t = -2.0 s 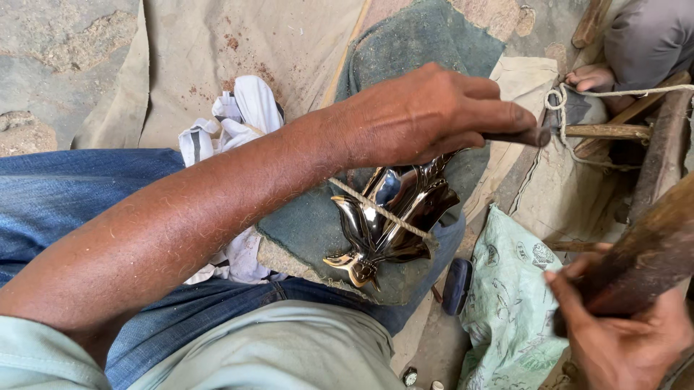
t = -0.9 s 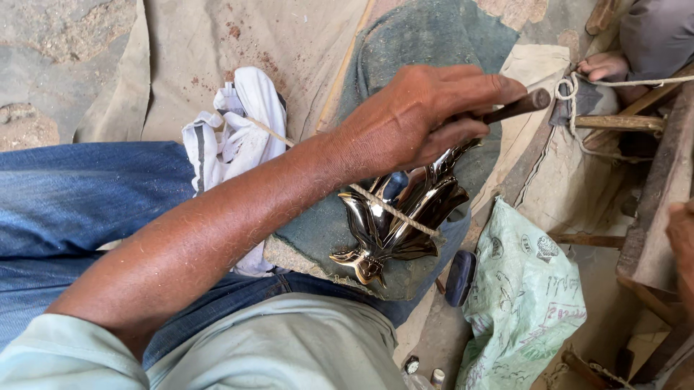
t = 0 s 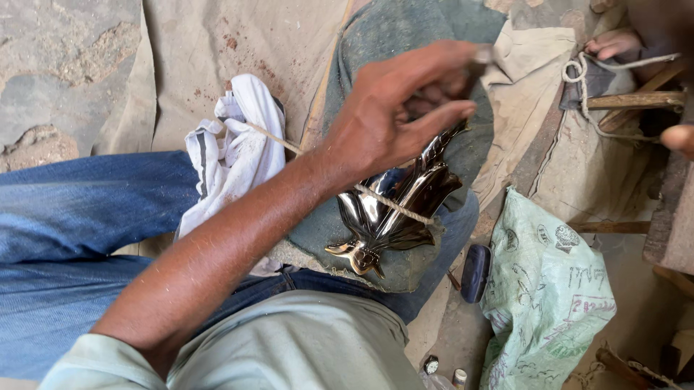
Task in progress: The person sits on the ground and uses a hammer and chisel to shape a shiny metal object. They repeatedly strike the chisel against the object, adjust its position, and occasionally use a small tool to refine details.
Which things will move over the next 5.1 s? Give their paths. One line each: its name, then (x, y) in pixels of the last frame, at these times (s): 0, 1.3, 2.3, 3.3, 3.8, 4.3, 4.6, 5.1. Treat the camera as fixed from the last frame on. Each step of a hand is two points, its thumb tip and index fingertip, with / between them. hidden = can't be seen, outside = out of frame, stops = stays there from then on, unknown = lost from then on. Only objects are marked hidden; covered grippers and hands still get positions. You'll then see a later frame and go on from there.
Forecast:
dark metal chisel with yellow band: (473, 74) (510, 155) (489, 123) (444, 67) (470, 72) (514, 124) (515, 128) (501, 149)
wooden mallet stick: (667, 32) (582, 248) (636, 210) (589, 27) (604, 139) (621, 261) (619, 195) (603, 283)
left hand: (470, 113)/(481, 61) (499, 134)/(532, 141) (465, 142)/(511, 107) (446, 104)/(443, 56) (468, 107)/(479, 53) (482, 140)/(531, 104) (484, 137)/(533, 109) (471, 145)/(518, 136)
right hand: (598, 107)/(621, 86) (500, 250)/(522, 253) (572, 251)/(594, 250) (563, 73)/(582, 63) (602, 184)/(623, 176) (590, 231)/(625, 217) (550, 239)/(580, 219) (568, 252)/(584, 251)

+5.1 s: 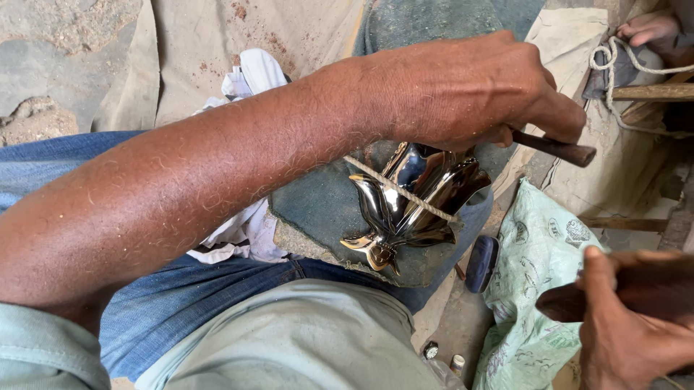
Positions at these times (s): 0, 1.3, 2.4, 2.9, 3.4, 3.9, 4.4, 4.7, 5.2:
dark metal chisel with yellow band: (544, 145) (528, 88) (485, 53) (538, 85) (553, 104) (551, 138) (533, 156) (526, 153) (528, 93)
wooden mallet stick: (634, 290) hidden hidden hidden (657, 261) (641, 257) (650, 241) (605, 223) (658, 269)
left hand: (510, 139)/(567, 131) (503, 119)/(553, 59) (482, 93)/(485, 48) (507, 115)/(548, 59) (518, 125)/(565, 84) (511, 140)/(576, 118) (497, 156)/(555, 145) (519, 137)/(553, 137) (500, 121)/(553, 69)
right hand: (598, 256)/(615, 256) (655, 234)/(675, 234) (603, 65)/(630, 52) (607, 81)/(636, 67) (619, 208)/(643, 196) (578, 248)/(602, 242) (574, 257)/(604, 269) (566, 255)/(596, 270) (617, 253)/(640, 250)

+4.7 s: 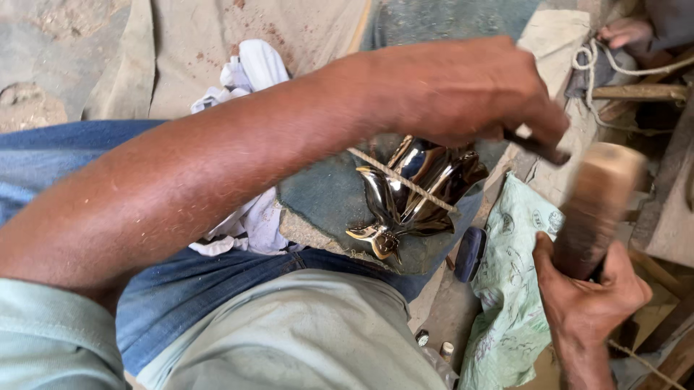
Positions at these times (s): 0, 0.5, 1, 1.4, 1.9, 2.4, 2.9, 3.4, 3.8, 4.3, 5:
dark metal chisel with yellow band: (531, 145) (534, 89) (532, 83) (508, 61) (508, 70) (539, 82) (550, 116) (529, 161) (515, 37) (530, 73) (506, 47)
wooden mallet stick: (594, 211) (637, 253) (631, 132) (626, 42) (627, 37) (638, 119) (623, 182) (570, 223) (615, 220) (674, 113) hidden
left hand: (524, 130)/(557, 130) (506, 115)/(558, 67) (507, 109)/(549, 59) (490, 98)/(508, 48) (493, 104)/(515, 55) (510, 113)/(550, 55) (513, 126)/(564, 91) (519, 138)/(559, 136) (499, 75)/(518, 12) (507, 98)/(552, 41) (495, 83)/(511, 17)
right hand: (558, 242)/(585, 254) (602, 239)/(621, 237) (601, 153)/(615, 154) (584, 75)/(599, 73) (589, 76)/(603, 71) (590, 165)/(603, 159) (591, 216)/(595, 224) (543, 234)/(577, 239) (576, 231)/(599, 218) (634, 233)/(662, 216) (607, 73)/(618, 46)

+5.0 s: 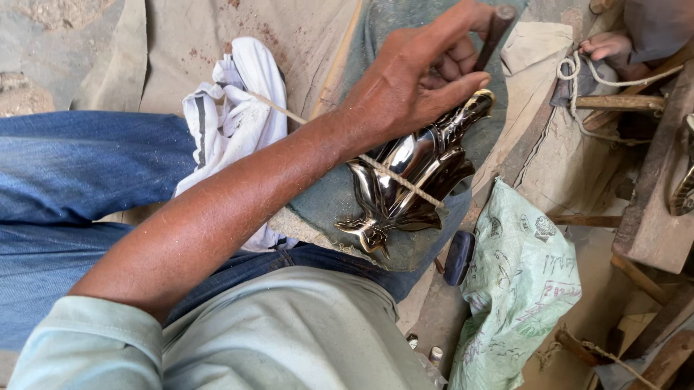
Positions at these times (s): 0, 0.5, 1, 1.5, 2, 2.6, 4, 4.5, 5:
dark metal chisel with yellow band: (489, 46) (505, 58) (524, 66) (520, 99) (544, 91) (562, 109) (555, 99) (544, 92) (542, 87)
wooden mallet stick: hidden hidden hidden (664, 185) (658, 171) (652, 209) (612, 112) (588, 214) (592, 161)
left hand: (479, 81)/(493, 16) (494, 94)/(516, 30) (497, 96)/(540, 39) (493, 111)/(535, 82) (505, 107)/(554, 79) (527, 122)/(583, 89) (514, 118)/(580, 75) (506, 114)/(566, 69) (504, 109)/(560, 59)
right hand: (587, 78)/(597, 54) (580, 83)/(588, 59) (618, 182)/(625, 163) (621, 223)/(633, 204) (607, 208)/(629, 189) (577, 211)/(607, 198) (576, 184)/(581, 189) (570, 177)/(577, 178) (572, 173)/(583, 156)

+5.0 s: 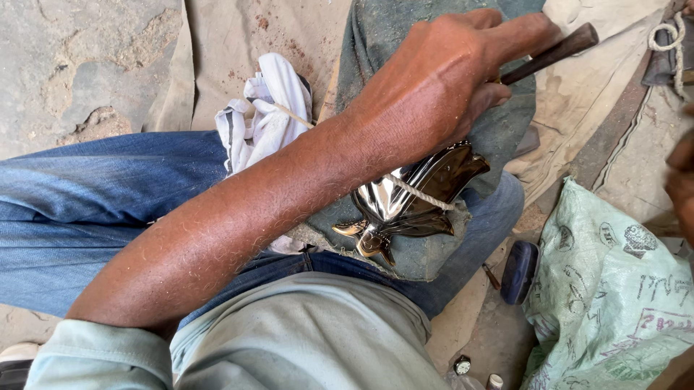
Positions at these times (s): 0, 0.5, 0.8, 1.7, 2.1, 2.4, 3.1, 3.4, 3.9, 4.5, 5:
dark metal chisel with yellow band: (542, 60) (530, 65) (522, 56) (498, 50) (412, 42) (324, 166) (332, 242) (330, 246) (330, 249) (331, 248) (373, 332)
wooden mallet stick: (659, 147) (653, 62) hidden hidden (670, 219) (464, 305) (412, 320) stops
shiny metal ornament: (418, 182) (418, 182) (418, 182) (418, 182) (418, 182) (418, 182) (418, 167) (419, 164) (423, 166) (422, 165) (414, 179)
left hand: (503, 91)/(554, 22) (498, 97)/(540, 29) (494, 96)/(526, 33) (476, 94)/(491, 26) (419, 107)/(401, 29) (333, 200)/(328, 175) (335, 248)/(342, 226) (335, 248)/(338, 227) (343, 249)/(338, 229) (339, 247)/(339, 229) outside/(418, 323)
right hand: (649, 166)/(665, 143) (645, 155)/(664, 129) (641, 143)/(663, 112) (637, 132)/(674, 89) (632, 161)/outside (445, 291)/(474, 247) (478, 80)/(488, 44) (481, 76)/(478, 65) (490, 97)/(486, 78) (501, 115)/(501, 82) (365, 315)/(372, 288)

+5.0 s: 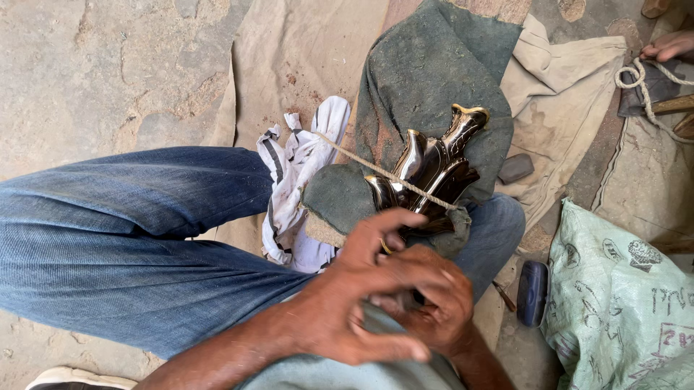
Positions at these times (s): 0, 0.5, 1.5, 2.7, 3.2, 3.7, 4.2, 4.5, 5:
dark metal chisel with yellow band: (396, 298) (495, 217) (453, 147) (440, 176) (447, 189) (437, 172) (433, 167) (432, 167) (437, 183)
shiny metal ornament: (432, 173) (432, 173) (432, 173) (415, 170) (413, 172) stops
thin beige rope: (380, 171) (377, 181) (346, 182) stops
left hand: (411, 351)/(431, 275) (383, 214)/(369, 176) (335, 204)/(333, 151) (399, 237)/(371, 194) stops
right hand: (387, 294)/(393, 268) (487, 223)/(499, 202) (425, 150)/(453, 126) (412, 185)/(420, 167) (424, 184)/(430, 168) (406, 184)/(406, 166) (402, 179)/(401, 161) (404, 176)/(401, 160) (410, 190)/(409, 178)

